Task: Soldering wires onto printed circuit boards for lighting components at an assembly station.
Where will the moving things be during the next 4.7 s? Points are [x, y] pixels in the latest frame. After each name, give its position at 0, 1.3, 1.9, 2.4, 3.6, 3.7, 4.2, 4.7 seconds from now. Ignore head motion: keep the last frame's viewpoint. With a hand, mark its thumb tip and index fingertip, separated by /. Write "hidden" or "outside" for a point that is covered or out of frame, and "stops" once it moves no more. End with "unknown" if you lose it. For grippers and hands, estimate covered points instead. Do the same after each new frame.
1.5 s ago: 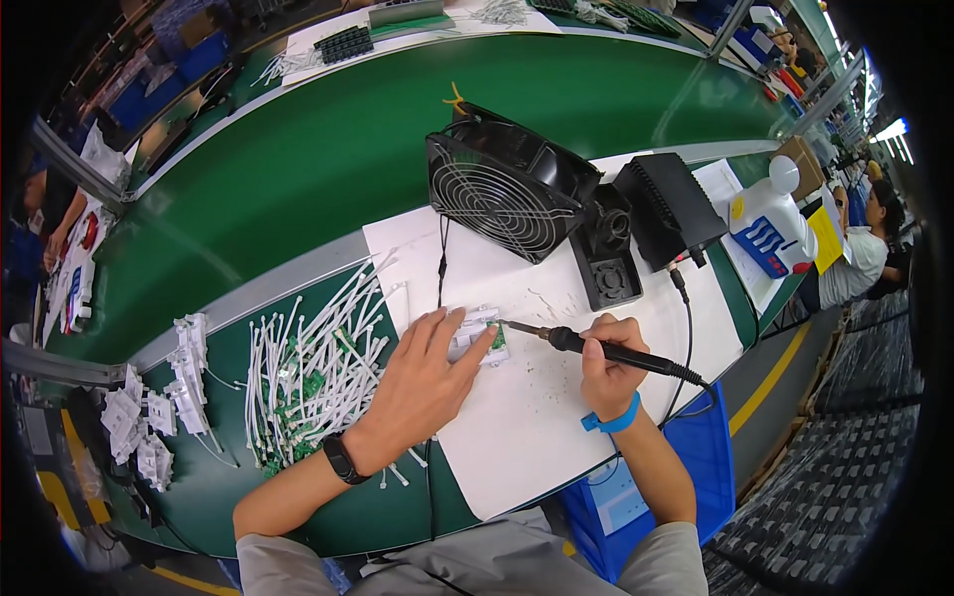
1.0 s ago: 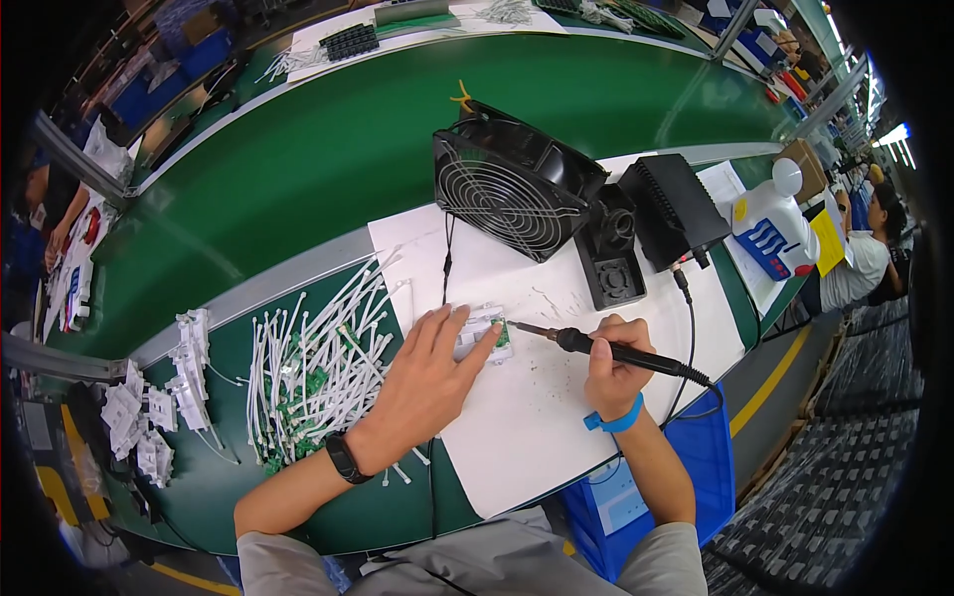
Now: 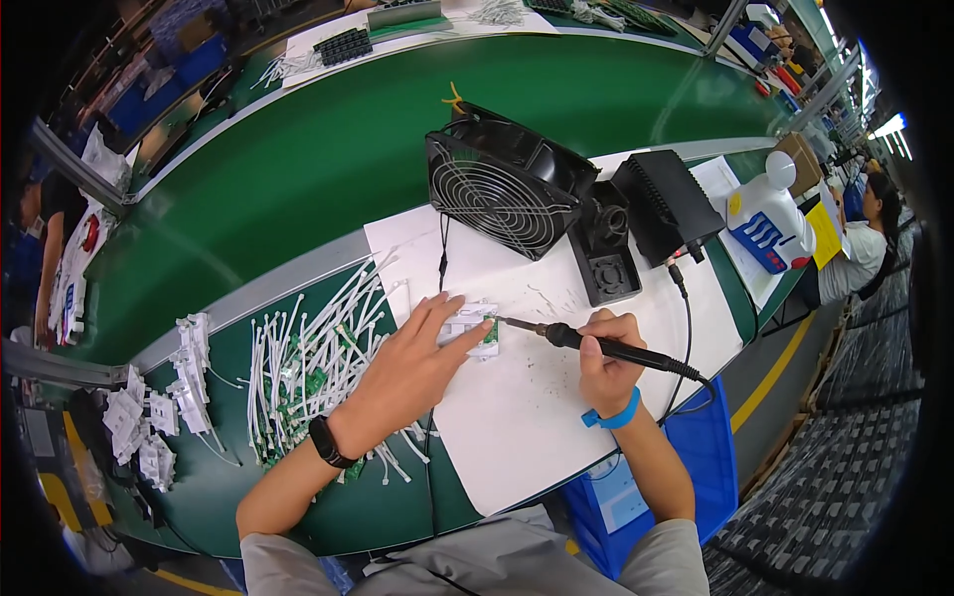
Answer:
black soldering iron: [583, 341] [584, 357] [596, 344] [616, 333] [578, 351] stops
white plastic housing with wired board: hidden [469, 330] [472, 326] [482, 323] [488, 337] stops
right hand: [571, 333]/[585, 332] [571, 351]/[582, 347] [591, 336]/[599, 337] [624, 325]/[626, 324] [569, 343]/[583, 340] stops

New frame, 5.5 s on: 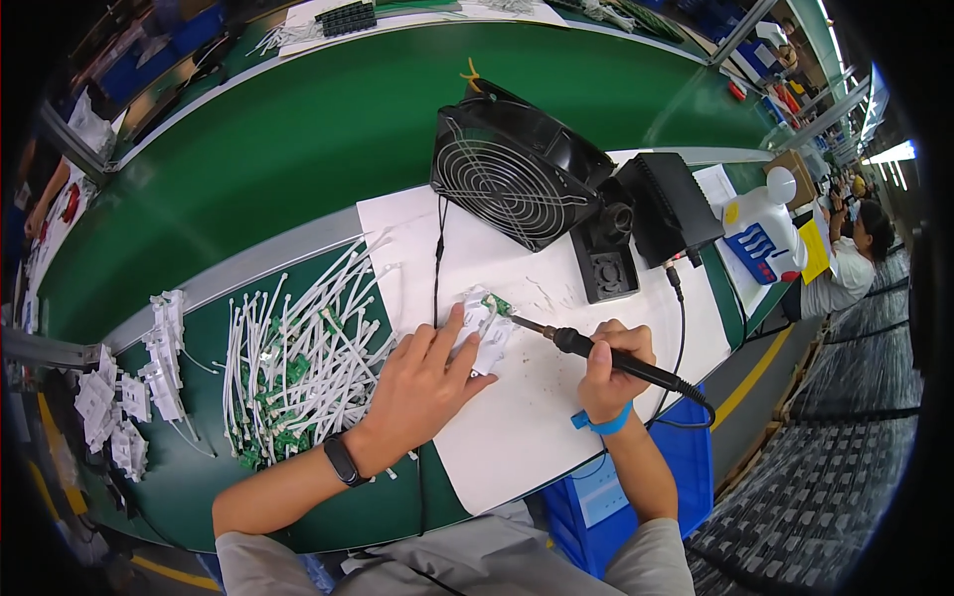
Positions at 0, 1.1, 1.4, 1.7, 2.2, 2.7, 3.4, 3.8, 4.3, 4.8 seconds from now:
black soldering iron: [592, 349] [588, 353] [607, 347] [692, 291] [642, 227] [629, 244] [613, 242] [644, 230] stops
white plastic housing with wired board: [483, 328] [482, 329] [484, 327] [483, 326] [481, 329] [413, 313] [170, 420] stops
white plastic housing: [134, 398] [134, 398] [134, 398] [134, 398] [134, 398] [134, 398] [134, 398] [134, 398] [146, 381] [139, 373]
left hand: [482, 379]/[470, 340] [481, 377]/[470, 340] [485, 377]/[472, 340] [483, 376]/[469, 338] [485, 378]/[468, 337] [424, 375]/[399, 352] [188, 433]/[165, 427] [142, 422]/[121, 385] [147, 410]/[137, 363] [144, 394]/[134, 364]
right hand: [589, 338]/[600, 339] [581, 343]/[595, 346] [612, 334]/[618, 339] [706, 285]/[703, 297] [631, 219]/[637, 220] [628, 258]/[627, 274] [610, 271]/[612, 291] [375, 414]/[380, 415] [251, 421]/[226, 419] [234, 427]/[230, 421]

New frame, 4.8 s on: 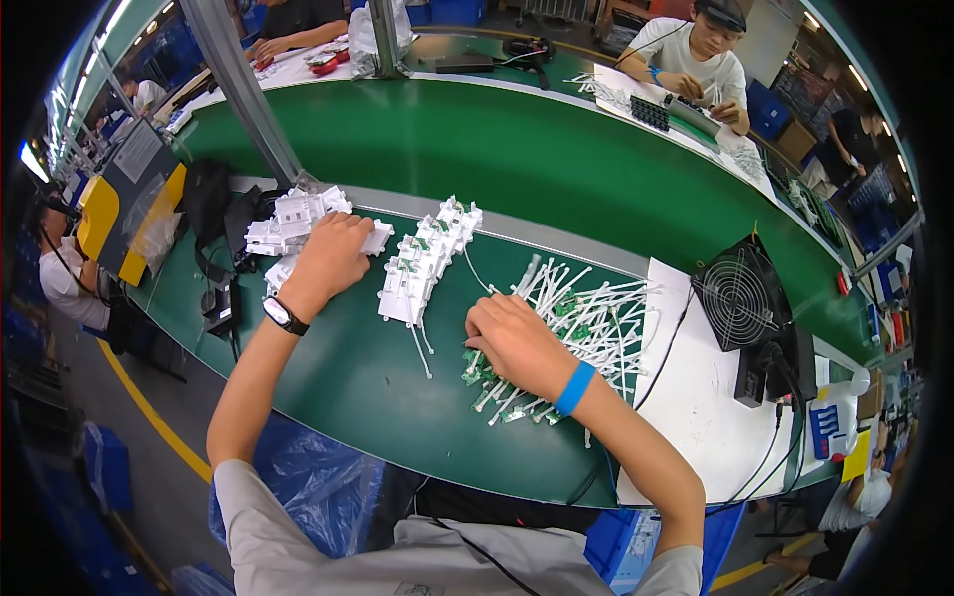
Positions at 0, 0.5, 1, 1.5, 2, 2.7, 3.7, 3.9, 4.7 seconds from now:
white plastic housing: [368, 237] [373, 232] [410, 193] [566, 315] [577, 271] [565, 297] [559, 313] [562, 320] [577, 270]
small green circuit board with white wire: [479, 340] [512, 305] [572, 271] [587, 276] [601, 280] [609, 286] [583, 305] [582, 314] [609, 279]
left hand: [355, 256]/[368, 227] [377, 249]/[374, 206] [419, 217]/[411, 155] [537, 333]/[602, 280] [578, 271]/[576, 241] [579, 290]/[571, 258] [577, 310]/[585, 276] [581, 321]/[587, 286] [595, 270]/[581, 244]
right hand: [472, 341]/[479, 334] [516, 306]/[528, 301] [574, 287]/[584, 268] [565, 306]/[565, 298] [604, 292]/[598, 287] [617, 295]/[617, 291] [591, 315]/[588, 315] [591, 317]/[589, 320] [619, 320]/[613, 314]

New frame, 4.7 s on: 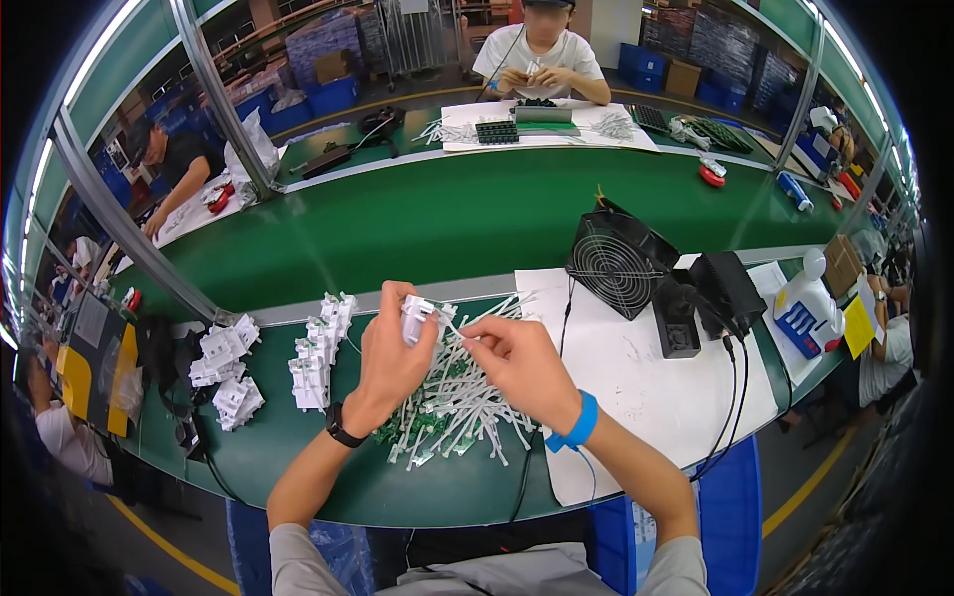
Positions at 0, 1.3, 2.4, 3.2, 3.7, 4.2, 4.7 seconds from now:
black soldering iron: [704, 304] [704, 304] [721, 312] [667, 365] [660, 365] stops
white plastic housing: [416, 319] [602, 353] [593, 352] [579, 360] [579, 361] hidden hidden
small green circuit board with white wire: [446, 314] [614, 352] [606, 348] [593, 360] [593, 362] hidden hidden
left hand: [432, 312]/[412, 296] [599, 364]/[607, 329] [586, 379]/[603, 348] [565, 382]/[590, 356] [564, 381]/[590, 356] unknown
right hand: [466, 346]/[464, 342] [618, 350]/[615, 342] [720, 309]/[722, 306] [662, 358]/[662, 356] stops

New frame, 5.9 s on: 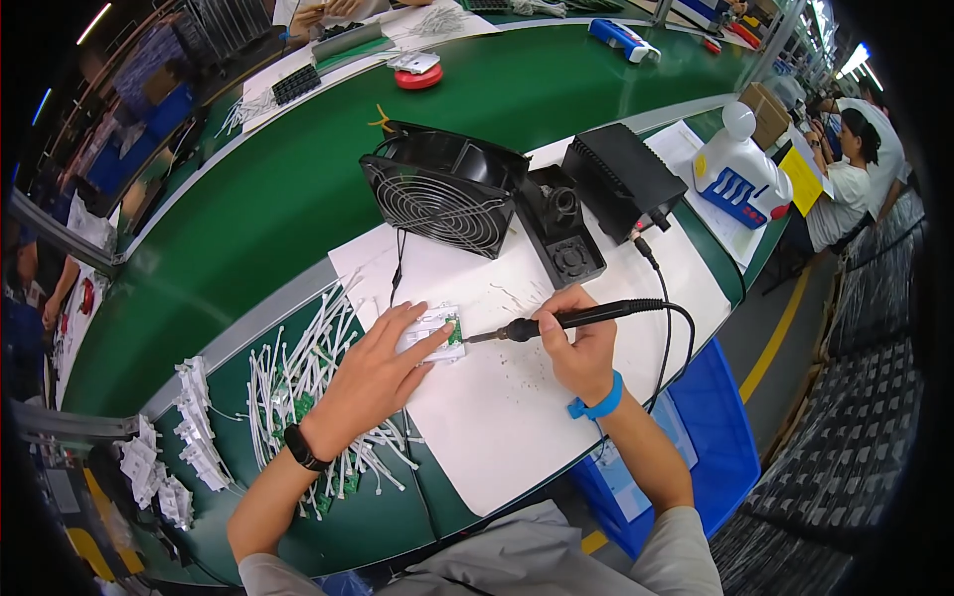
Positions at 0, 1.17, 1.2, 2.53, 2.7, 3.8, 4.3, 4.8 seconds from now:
black soldering iron: [544, 323] [568, 310] [566, 309] [490, 325] [491, 327] [519, 316] stops
white plastic housing: [434, 334] [449, 317] stops
small green circuit board with white wire: [453, 331] [456, 290] stops
left hand: [424, 366]/[447, 326] [463, 353]/[448, 299] [462, 354]/[448, 300] [463, 357]/[444, 328] stops
right hand: [534, 316]/[540, 314] [569, 296]/[570, 294] [568, 296]/[570, 293] [517, 309]/[522, 308] [518, 308]/[523, 310] [544, 298]/[553, 306] stops

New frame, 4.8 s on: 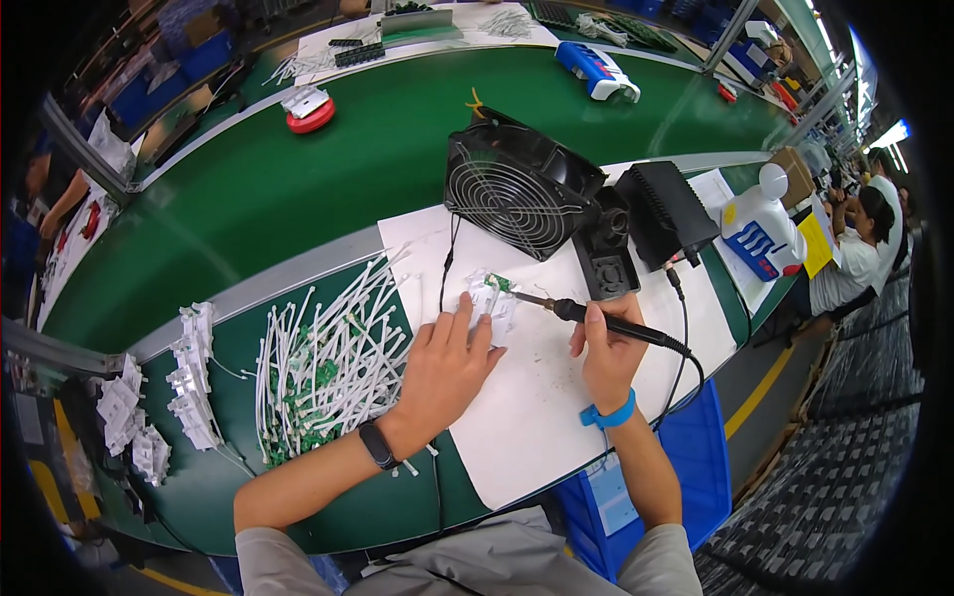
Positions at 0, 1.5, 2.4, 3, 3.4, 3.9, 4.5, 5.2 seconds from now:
black soldering iron: [589, 316] [632, 226] stops
white plastic housing: [490, 307] [425, 317] [204, 443] [206, 453] stops
white plastic housing: [149, 451] [149, 451] [149, 451] [151, 451] [149, 453] [133, 461] [259, 487] [307, 508]
small green circuit board with white wire: [498, 282] hidden [189, 415] [188, 427] stops
small green circuit board with white wire: hidden hidden hidden [270, 440] [244, 435] [262, 365] [246, 441] [288, 475]
left hand: [495, 350]/[482, 316] [426, 352]/[397, 296] [228, 457]/[182, 435] [163, 450]/[137, 451] [155, 450]/[141, 454] [121, 462]/[120, 448] [254, 437]/[265, 465] [294, 458]/[358, 458]
right hand: [591, 304]/[595, 314] [628, 244]/[638, 233] [405, 404]/[394, 388] [287, 444]/[266, 441] [252, 435]/[231, 432] [267, 383]/[228, 357] [269, 452]/[244, 432] [308, 488]/[278, 472]

